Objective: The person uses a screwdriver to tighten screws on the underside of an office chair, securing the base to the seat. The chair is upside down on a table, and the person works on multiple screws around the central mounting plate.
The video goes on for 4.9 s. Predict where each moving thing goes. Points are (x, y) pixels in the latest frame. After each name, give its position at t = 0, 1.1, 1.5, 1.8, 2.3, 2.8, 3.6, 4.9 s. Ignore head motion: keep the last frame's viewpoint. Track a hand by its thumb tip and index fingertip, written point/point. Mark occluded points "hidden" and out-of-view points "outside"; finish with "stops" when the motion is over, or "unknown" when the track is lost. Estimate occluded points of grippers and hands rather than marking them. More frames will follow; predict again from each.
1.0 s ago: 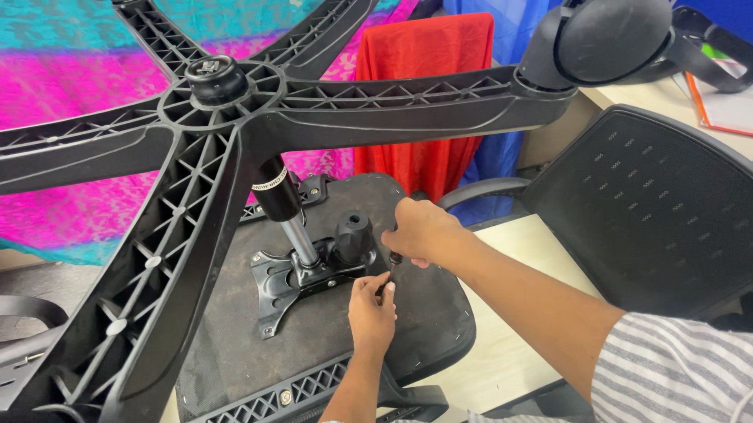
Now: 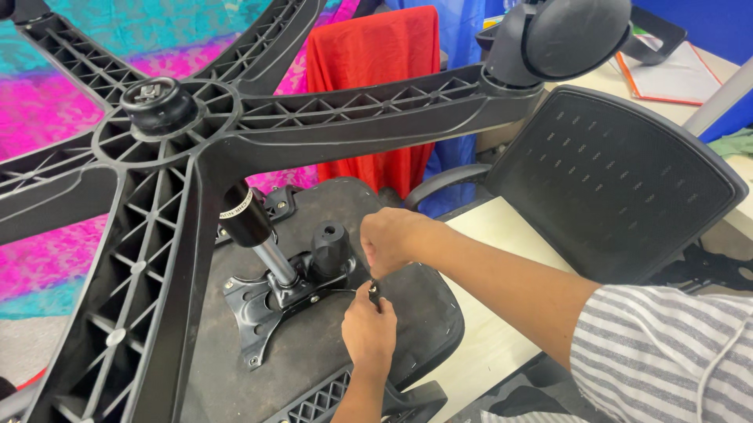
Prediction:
red and black screwdriver: (376, 278) (376, 269) (383, 264) (390, 262) (381, 261) (374, 239) (390, 248) (390, 243)
right hand: (384, 272)/(385, 264) (379, 261)/(378, 240) (398, 258)/(372, 244) (365, 258)/(393, 249) (380, 257)/(373, 225) (365, 242)/(373, 207) (384, 244)/(406, 227) (387, 234)/(393, 226)

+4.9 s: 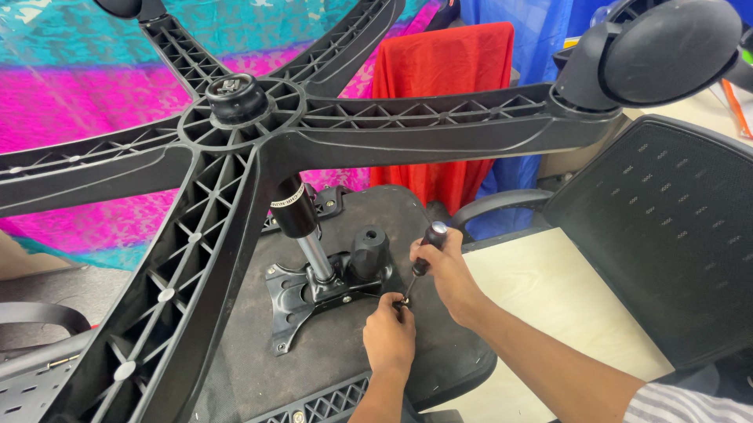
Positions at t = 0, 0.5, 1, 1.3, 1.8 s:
right hand: (423, 246)/(431, 239) (421, 260)/(426, 256) (410, 270)/(413, 253) (414, 272)/(420, 239) (408, 263)/(420, 249)

